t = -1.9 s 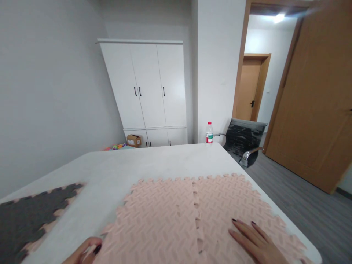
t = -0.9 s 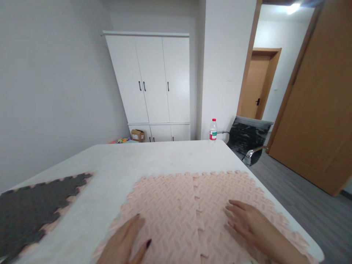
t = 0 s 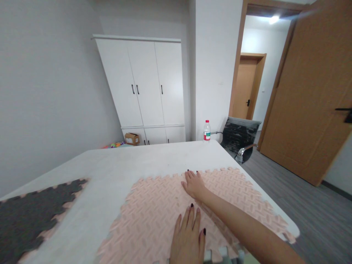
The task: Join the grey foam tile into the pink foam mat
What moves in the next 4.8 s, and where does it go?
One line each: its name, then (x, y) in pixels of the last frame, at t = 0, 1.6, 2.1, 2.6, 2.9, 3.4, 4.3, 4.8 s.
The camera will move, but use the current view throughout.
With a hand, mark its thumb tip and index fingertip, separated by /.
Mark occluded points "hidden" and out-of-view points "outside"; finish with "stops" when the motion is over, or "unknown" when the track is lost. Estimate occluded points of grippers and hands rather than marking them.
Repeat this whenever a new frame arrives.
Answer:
grey foam tile: (33, 214) hidden hidden (96, 165) (186, 140) (208, 156) stops
right hand: (183, 182)/(186, 173) (260, 206)/(258, 196) (246, 215)/(243, 202) (244, 210)/(241, 199) (247, 174)/(242, 169) (230, 159)/(230, 155) (221, 164)/(225, 158) (215, 166)/(226, 157)

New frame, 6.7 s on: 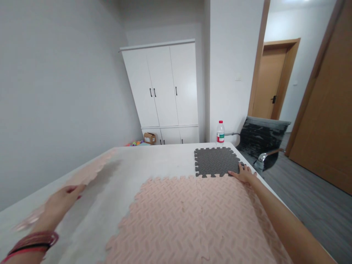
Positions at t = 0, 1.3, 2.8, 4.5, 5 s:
pink foam tile: (84, 176) (176, 164) (177, 163) stops
left hand: (86, 183)/(83, 190) (156, 177)/(151, 175) (175, 172)/(173, 164) unknown
right hand: (229, 171)/(241, 164) (229, 170)/(240, 163) (222, 169)/(231, 161) (198, 158)/(198, 156) (238, 167)/(241, 161)

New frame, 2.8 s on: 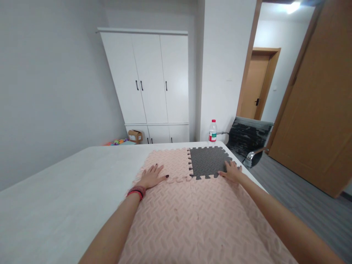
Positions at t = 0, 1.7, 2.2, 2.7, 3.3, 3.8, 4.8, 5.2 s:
right hand: (218, 170)/(225, 161) (192, 159)/(192, 157) (232, 167)/(235, 161) (232, 165)/(235, 160) (232, 165)/(234, 160) (231, 164)/(233, 159) (235, 165)/(237, 160) (235, 165)/(237, 160)

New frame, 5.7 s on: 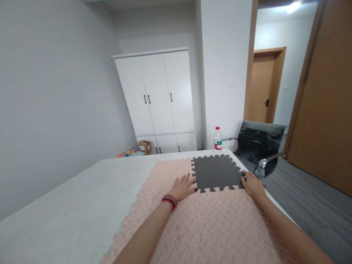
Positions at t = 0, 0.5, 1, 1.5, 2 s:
left hand: (196, 190)/(195, 178) (185, 183)/(183, 174) (155, 189)/(155, 182) (160, 193)/(155, 181) (159, 194)/(152, 183)
right hand: (243, 178)/(244, 171) (247, 179)/(246, 173) (247, 179)/(246, 173) (246, 178)/(245, 173) (251, 197)/(245, 185)

